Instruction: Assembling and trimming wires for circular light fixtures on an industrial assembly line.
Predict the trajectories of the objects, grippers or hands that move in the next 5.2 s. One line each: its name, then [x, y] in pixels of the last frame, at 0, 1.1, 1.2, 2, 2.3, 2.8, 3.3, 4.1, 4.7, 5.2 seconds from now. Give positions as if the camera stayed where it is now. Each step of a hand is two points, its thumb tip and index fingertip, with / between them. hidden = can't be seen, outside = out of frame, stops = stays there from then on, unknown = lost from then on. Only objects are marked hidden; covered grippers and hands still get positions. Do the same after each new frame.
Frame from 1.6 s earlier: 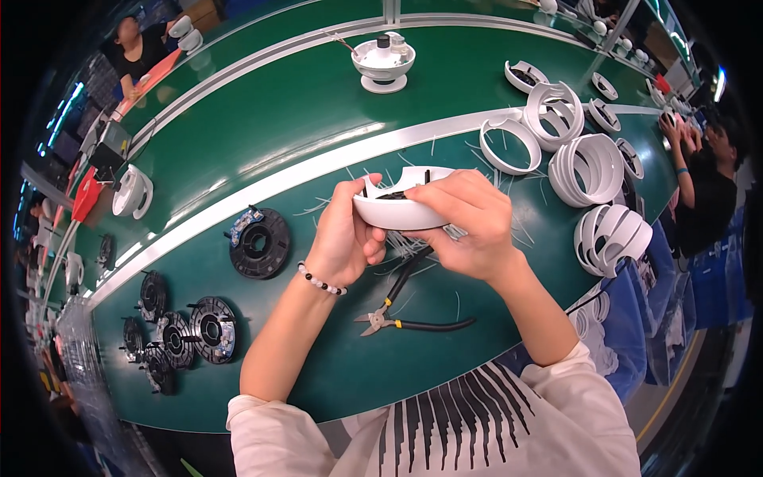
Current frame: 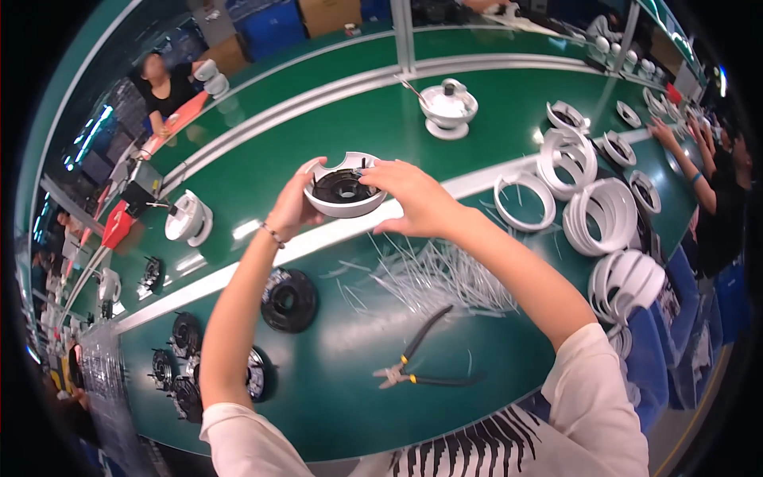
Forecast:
white housing with black disc inside: [348, 187] [506, 127] stops
black and yellow cutting pliers: [414, 367] [410, 369] [415, 367] [446, 365] [492, 372] [577, 377] [533, 359] [579, 259] [509, 252] [566, 245]
white dome fixture with wires: [447, 107] [447, 107] [447, 107] [447, 107] [525, 88] [556, 92] [491, 142] [531, 261] [526, 305] [423, 162]
left hand: [309, 172]/[327, 161] [306, 112]/[305, 126] [324, 108]/[322, 120] [498, 116]/[490, 128] [513, 109]/[511, 110] [495, 120]/[499, 122] [441, 169]/[449, 176] [460, 310]/[459, 254] [443, 327]/[441, 270] [401, 187]/[413, 176]
right hand: [381, 224]/[365, 180] [466, 407]/[411, 361] [457, 398]/[411, 352] [486, 358]/[487, 349] [516, 386]/[518, 376] [592, 396]/[596, 367] [544, 403]/[551, 354] [610, 261]/[616, 218] [558, 252]/[547, 228] [562, 260]/[579, 232]

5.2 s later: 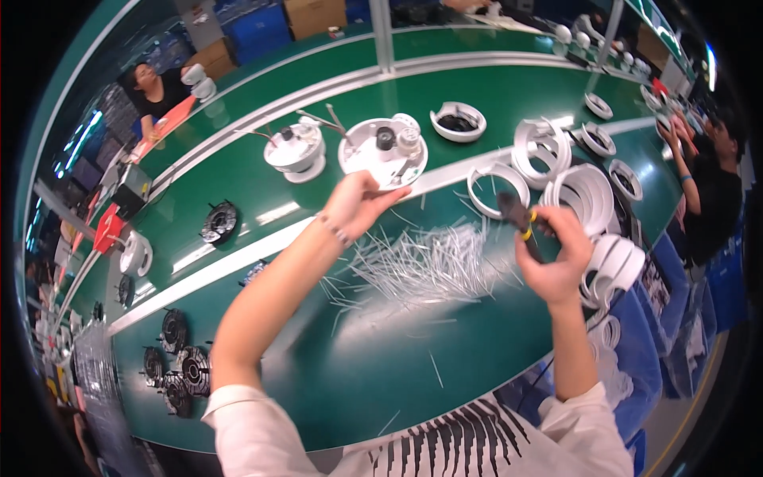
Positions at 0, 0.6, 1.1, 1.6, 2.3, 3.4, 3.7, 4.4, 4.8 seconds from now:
black and yellow cutting pliers: [527, 227] [477, 259] [444, 214] [368, 221] [381, 228] [421, 258] [445, 247] [443, 254] [455, 257]
white dome fixture with wires: [383, 153] [376, 131] stops
white dome fixture with wires: [294, 150] [308, 147] [343, 209] [357, 257] [361, 252] [431, 113] stops
white dome fixture with wires: [135, 253] [135, 253] [135, 253] [135, 253] [135, 253] [135, 253] [135, 253] [182, 218] [216, 184]
black disc with circuit board: [219, 222] [219, 222] [219, 222] [219, 222] [219, 222] [285, 192] [274, 208] [199, 322] [199, 322]
left hand: [375, 182]/[387, 173] [307, 152]/[308, 153] [322, 237]/[323, 215] [332, 292]/[335, 261] [326, 292]/[330, 260] [285, 196]/[261, 184] [263, 202]/[261, 190] [195, 209]/[204, 218] [235, 201]/[233, 186]
right hand: [523, 240]/[537, 212] [480, 267]/[486, 242] [468, 235]/[465, 189] [411, 216]/[382, 191] [433, 233]/[415, 210] [433, 267]/[427, 238] [461, 257]/[454, 231] [454, 262]/[445, 237] [449, 272]/[451, 240]

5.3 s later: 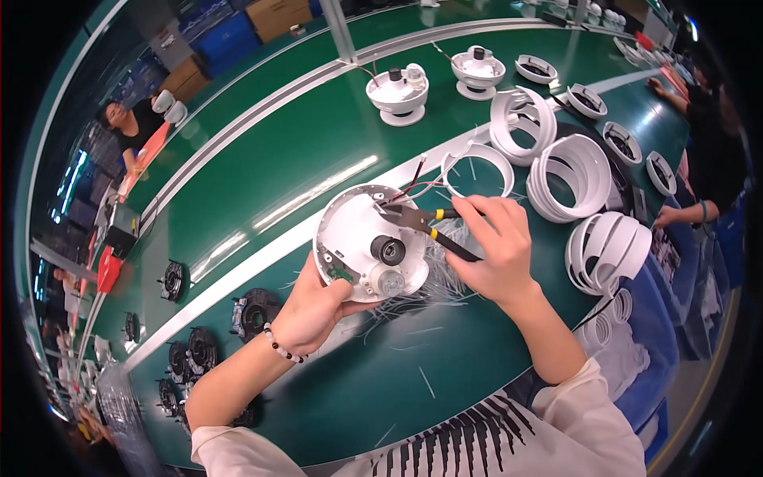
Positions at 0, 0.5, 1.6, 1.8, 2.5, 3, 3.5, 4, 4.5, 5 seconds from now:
black and yellow cutting pliers: [436, 227] [442, 221] [398, 233] [431, 203] [454, 191] [432, 220] [400, 345] [393, 376] [412, 379] [412, 379]
white dome fixture with wires: [372, 242] [405, 241] [303, 149] [403, 100] stops
black disc with circuit board: [173, 280] [173, 280] [173, 280] [173, 280] [173, 280] [173, 280] [173, 280] [173, 280] [271, 205] [293, 274]
left hand: [354, 291]/[353, 239] [380, 283]/[360, 233] [285, 152]/[299, 147] [308, 168]/[314, 162] [458, 296]/[442, 251] [357, 439]/[349, 422] [353, 436]/[339, 421] [246, 246]/[243, 226] [270, 187]/[250, 190] [251, 274]/[250, 268]
right hand: [458, 244]/[460, 204] [464, 246]/[470, 203] [429, 259]/[438, 223] [452, 235]/[462, 204] [453, 222]/[464, 189] [439, 250]/[442, 215] [423, 371]/[403, 349] [418, 389]/[415, 354] [530, 331]/[533, 324] [468, 192]/[480, 180]

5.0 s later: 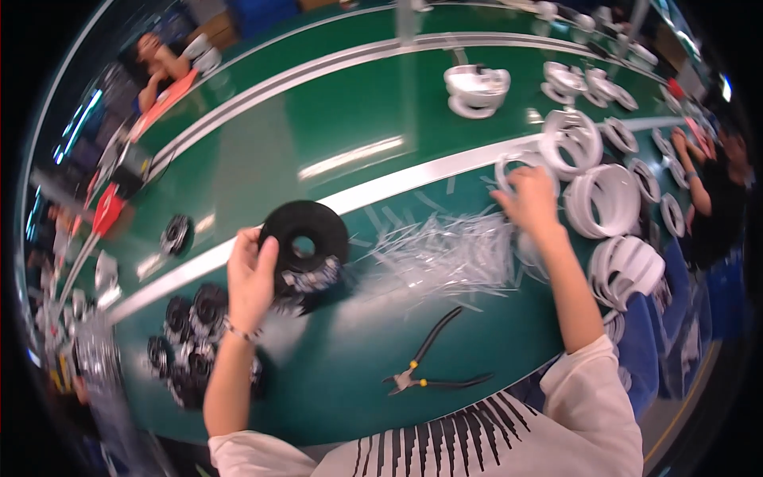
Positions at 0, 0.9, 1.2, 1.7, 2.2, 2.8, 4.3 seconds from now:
black disc with circuit board: [303, 247] [283, 316] [292, 316] [341, 357] [333, 350] [324, 350] [319, 362]
white notched plastic ring: [526, 176] [401, 361] [373, 353] [319, 364] [327, 357] [318, 359] [316, 366]
left hand: [273, 241]/[271, 234] [295, 338]/[273, 309] [308, 340]/[282, 308] [300, 355]/[347, 319] [291, 334]/[337, 314] [280, 331]/[320, 314] [281, 356]/[329, 320]
right hand: [500, 196]/[512, 186] [421, 400]/[379, 341] [399, 395]/[371, 307] [355, 403]/[322, 295] [360, 404]/[321, 318] [355, 403]/[335, 293] [353, 400]/[327, 317]

